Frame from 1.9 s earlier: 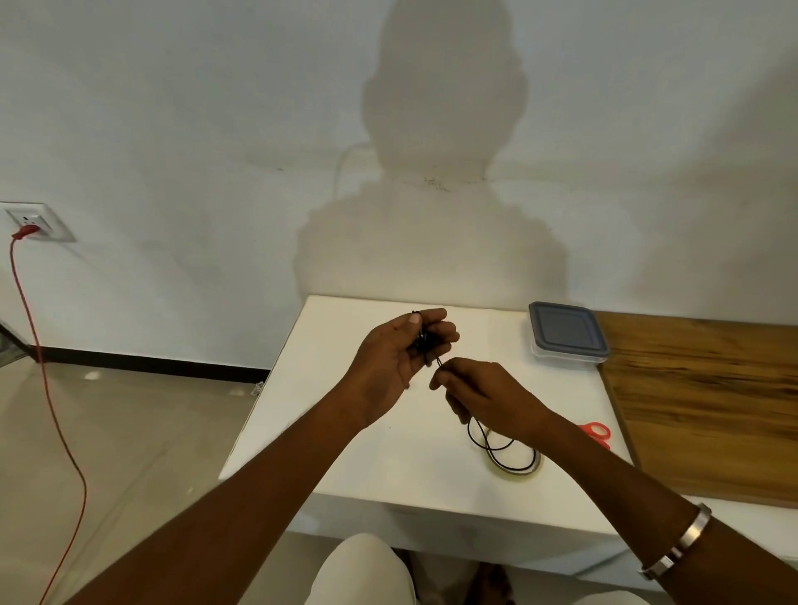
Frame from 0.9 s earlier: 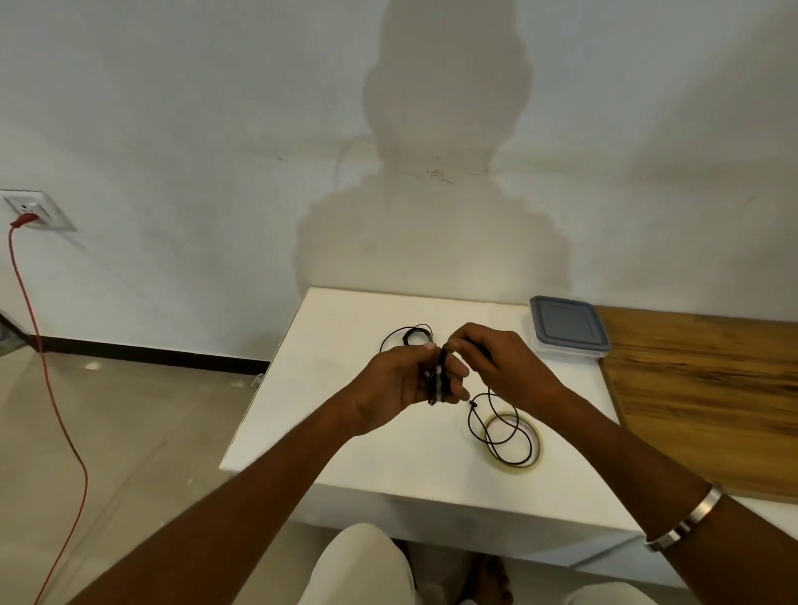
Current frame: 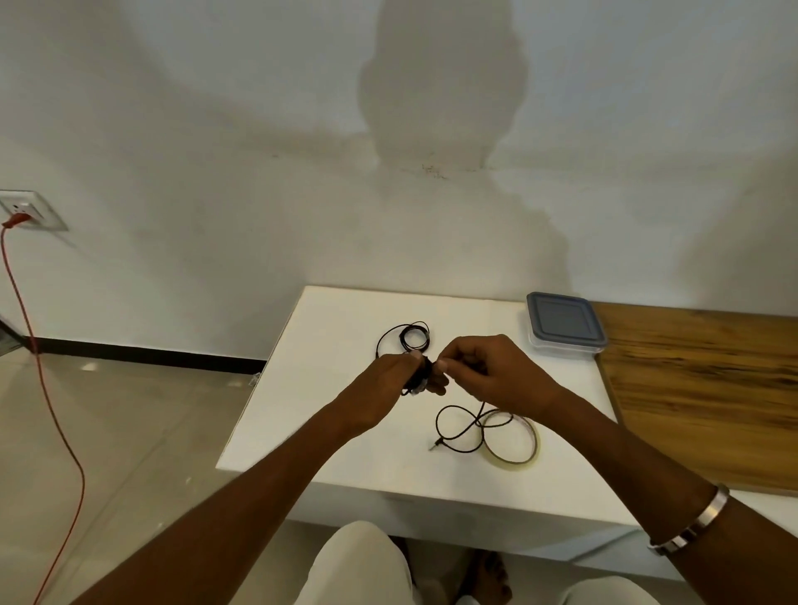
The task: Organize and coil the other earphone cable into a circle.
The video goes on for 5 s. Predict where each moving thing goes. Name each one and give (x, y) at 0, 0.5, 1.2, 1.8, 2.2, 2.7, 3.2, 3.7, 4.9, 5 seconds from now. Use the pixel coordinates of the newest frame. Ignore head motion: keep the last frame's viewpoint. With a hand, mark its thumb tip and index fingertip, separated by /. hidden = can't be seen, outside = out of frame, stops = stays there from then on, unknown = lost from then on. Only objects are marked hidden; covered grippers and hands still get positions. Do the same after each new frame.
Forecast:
black wired earphones: (420, 373) (423, 350) (408, 361) (416, 346) (414, 349) (424, 366) (413, 365) (432, 370) (424, 424) (428, 415)
left hand: (416, 348)/(444, 386) (418, 318)/(448, 337) (407, 335)/(428, 367) (406, 317)/(446, 335) (415, 336)/(437, 359) (415, 329)/(454, 360) (406, 343)/(441, 361) (418, 331)/(465, 362) (447, 399)/(454, 426) (444, 429)/(456, 428)
right hand: (442, 363)/(438, 372) (443, 359)/(437, 380) (428, 372)/(421, 380) (439, 353)/(434, 371) (420, 384)/(409, 393) (450, 352)/(445, 369) (426, 394)/(420, 408) (445, 342)/(439, 356) (423, 391)/(435, 393) (424, 391)/(441, 395)

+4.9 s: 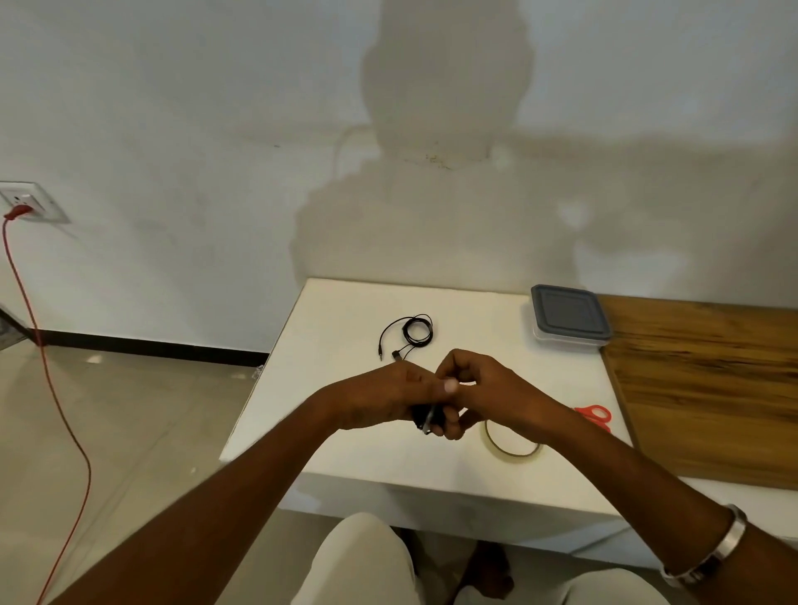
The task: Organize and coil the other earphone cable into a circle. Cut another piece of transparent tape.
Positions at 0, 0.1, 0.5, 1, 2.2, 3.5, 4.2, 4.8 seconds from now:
black wired earphones: (426, 417) (431, 408) (442, 407) (433, 383) (455, 404) (463, 419) (458, 406) (461, 397)
roll of transparent tape: (512, 434) (512, 434) (512, 434) (512, 434) (512, 434) (509, 426) (488, 417) (495, 418)
left hand: (450, 392)/(457, 418) (447, 422)/(459, 420) (455, 408)/(464, 411) (427, 382)/(432, 381) (456, 394)/(460, 377) (449, 421)/(470, 412) (499, 390)/(497, 419) (491, 402)/(499, 410)
right hand: (426, 384)/(438, 386) (427, 384)/(444, 387) (443, 370)/(452, 375) (448, 383)/(439, 375) (456, 381)/(451, 382) (534, 448)/(525, 441) (506, 467)/(492, 439) (501, 421)/(499, 407)

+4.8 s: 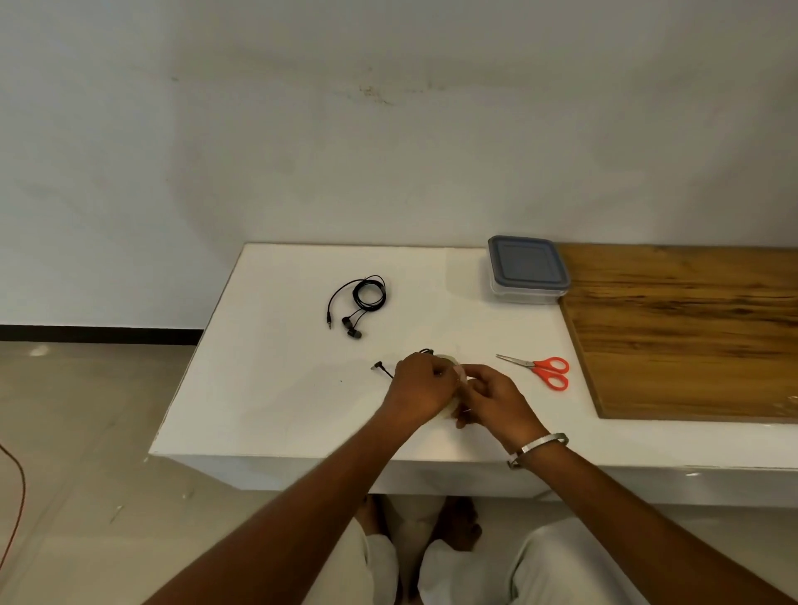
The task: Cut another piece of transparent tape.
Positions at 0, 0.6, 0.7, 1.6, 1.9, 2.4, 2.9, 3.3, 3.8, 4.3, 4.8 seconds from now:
black wired earphones: (414, 362) (356, 376) (350, 374) (364, 379) (363, 375) (359, 366) (349, 362) (344, 345) (372, 382) (376, 365) (373, 370)
roll of transparent tape: (449, 382) (484, 363) (481, 364) (475, 372) stops
left hand: (445, 364)/(455, 372) (343, 378)/(357, 356) (337, 377)/(342, 352) (362, 374)/(378, 362) (366, 375)/(381, 344) (357, 356)/(379, 334) (358, 350)/(370, 332) (363, 347)/(363, 331) (379, 371)/(398, 353) (371, 351)/(384, 336) (380, 356)/(387, 344)
right hand: (458, 383)/(456, 369) (505, 365)/(503, 355) (503, 366)/(501, 356) (495, 367)/(508, 355) (353, 394)/(357, 374) (425, 360)/(424, 374) (386, 355)/(370, 360) (319, 410)/(322, 383) (402, 351)/(389, 352) (369, 369)/(370, 355) (374, 378)/(373, 360)

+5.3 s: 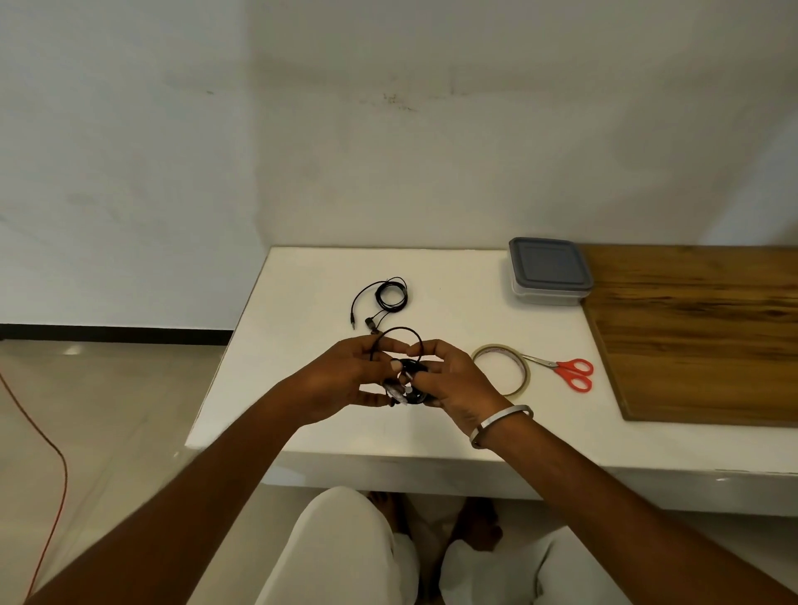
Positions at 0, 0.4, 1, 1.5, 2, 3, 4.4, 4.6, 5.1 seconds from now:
black wired earphones: (405, 378) (401, 376) (369, 392) (361, 398) (361, 402) (362, 393) stops
roll of transparent tape: (499, 372) (499, 372) (499, 372) (499, 372) (499, 372) (502, 370) (474, 365) stops
left hand: (402, 367)/(410, 353) (395, 361)/(403, 355) (366, 383)/(380, 376) (351, 383)/(361, 380) (356, 381)/(362, 373) (521, 408)/(513, 374) (449, 394)/(460, 382) (447, 398)/(460, 384) (459, 398)/(461, 383)
right hand: (408, 378)/(404, 354) (395, 374)/(396, 339) (459, 335)/(451, 340) (420, 387)/(411, 376) (465, 367)/(447, 342) (558, 363)/(565, 351) (503, 351)/(491, 337) (495, 348)/(487, 340) (495, 344)/(492, 342)

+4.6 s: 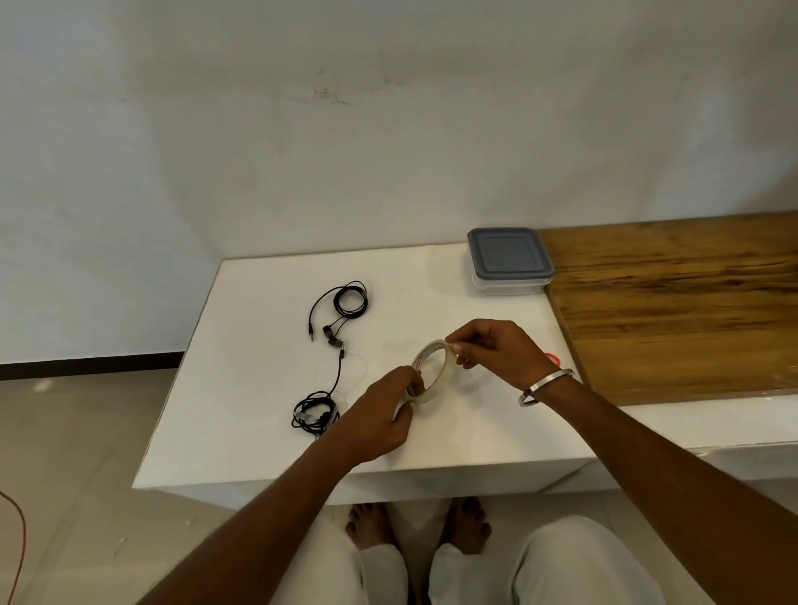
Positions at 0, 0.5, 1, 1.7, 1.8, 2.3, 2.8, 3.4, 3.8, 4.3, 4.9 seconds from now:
roll of transparent tape: (431, 371) (433, 371) (438, 377) (434, 404) (436, 404) (441, 405) (441, 399) (436, 390) (435, 388) (435, 391) (428, 399)
red-handled scissors: (551, 359) (551, 359) (551, 359) (551, 359) (551, 359) (551, 359) (524, 362) (522, 362) (498, 362) (486, 368) (486, 373)
left hand: (412, 405)/(424, 389) (423, 404)/(425, 388) (471, 374)/(449, 344) (454, 369)/(467, 372) (457, 370)/(467, 370) (468, 376)/(466, 360) (470, 383)/(462, 350) (456, 361)/(455, 335) (455, 366)/(447, 329) (448, 354)/(446, 324) (440, 358)/(442, 326)
right hand: (456, 348)/(448, 340) (457, 344)/(454, 341) (458, 347)/(453, 349) (462, 352)/(457, 355) (462, 354)/(457, 356) (498, 345)/(493, 337) (526, 366)/(537, 355) (526, 375)/(554, 372) (513, 375)/(521, 375) (490, 389)/(497, 396) (487, 390)/(504, 401)

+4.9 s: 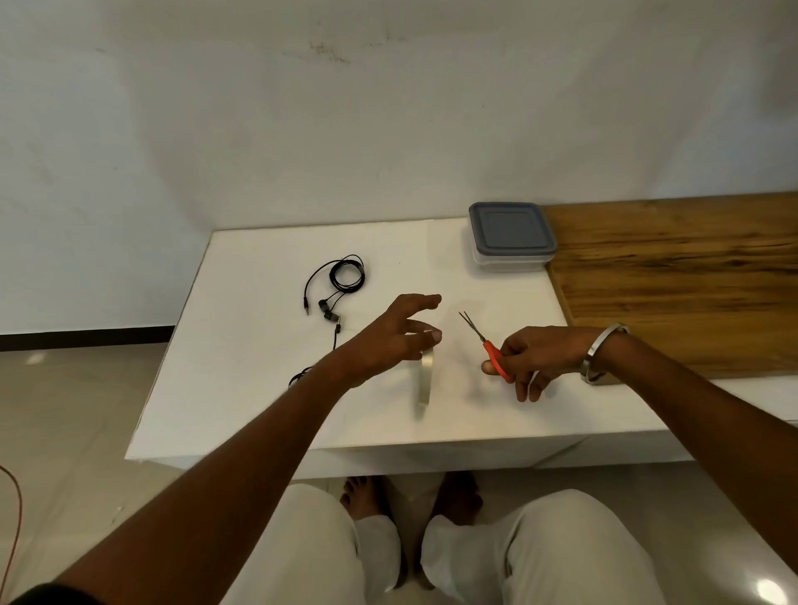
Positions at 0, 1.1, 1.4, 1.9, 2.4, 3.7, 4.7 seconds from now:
roll of transparent tape: (425, 374) (425, 374) (426, 370) (427, 368) (428, 368) (425, 366) (435, 361)
red-handled scissors: (489, 347) (478, 349) (475, 347) (474, 343) (481, 342) (498, 334) (521, 327)
left hand: (439, 333)/(441, 301) (450, 332)/(457, 298) (452, 332)/(462, 296) (454, 336)/(465, 300) (455, 337)/(468, 301) (445, 337)/(456, 295) (429, 321)/(421, 284)
right hand: (485, 367)/(502, 377) (482, 367)/(496, 381) (479, 362)/(491, 377) (481, 357)/(493, 369) (491, 357)/(502, 365) (490, 350)/(514, 369) (446, 342)/(439, 344)

